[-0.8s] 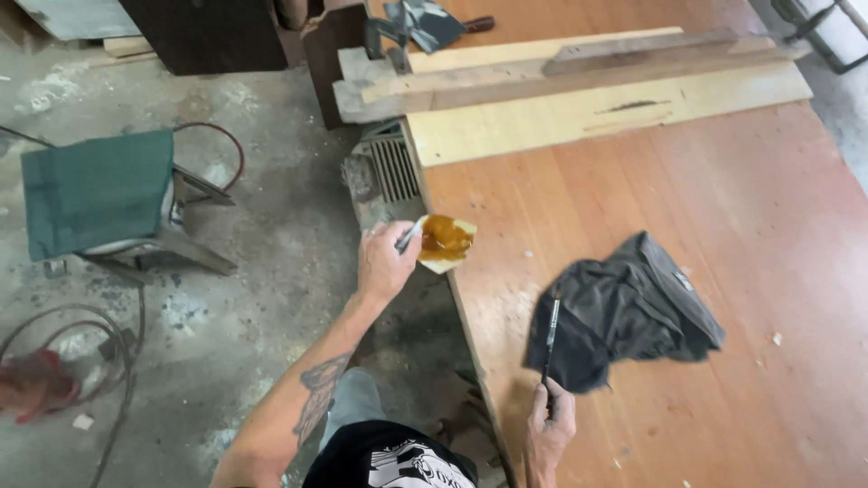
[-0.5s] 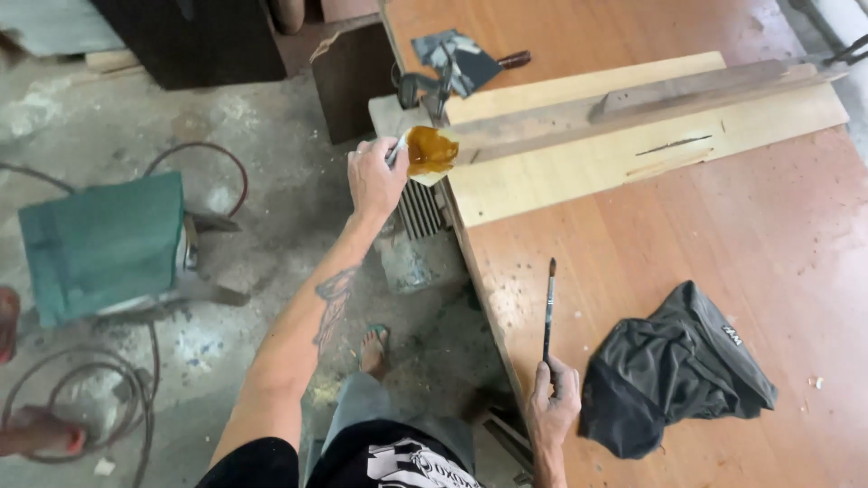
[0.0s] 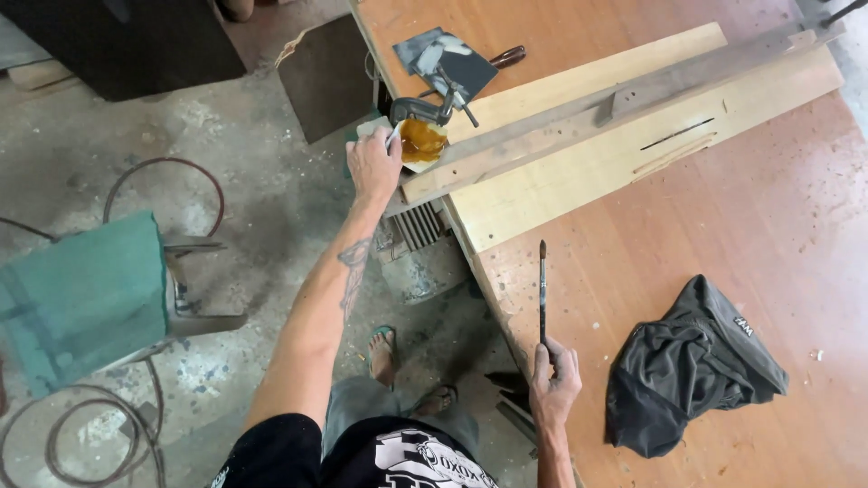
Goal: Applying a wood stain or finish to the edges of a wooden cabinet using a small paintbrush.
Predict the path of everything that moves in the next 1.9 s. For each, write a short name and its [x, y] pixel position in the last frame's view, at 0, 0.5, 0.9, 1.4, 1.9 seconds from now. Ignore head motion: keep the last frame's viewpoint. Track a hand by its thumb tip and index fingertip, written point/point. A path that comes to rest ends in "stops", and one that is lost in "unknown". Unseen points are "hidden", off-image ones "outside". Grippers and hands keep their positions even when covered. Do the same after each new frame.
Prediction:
thin black paintbrush: [542, 301] [502, 212] [511, 185] [521, 192] [532, 206]
left hand: [396, 137]/[392, 137] [398, 133]/[382, 131] [356, 187]/[366, 190] [420, 307]/[413, 320] [489, 353]/[481, 358]
right hand: [544, 349]/[542, 342] [512, 259]/[512, 256] [517, 226]/[519, 220] [514, 236]/[539, 223] [560, 301]/[579, 288]

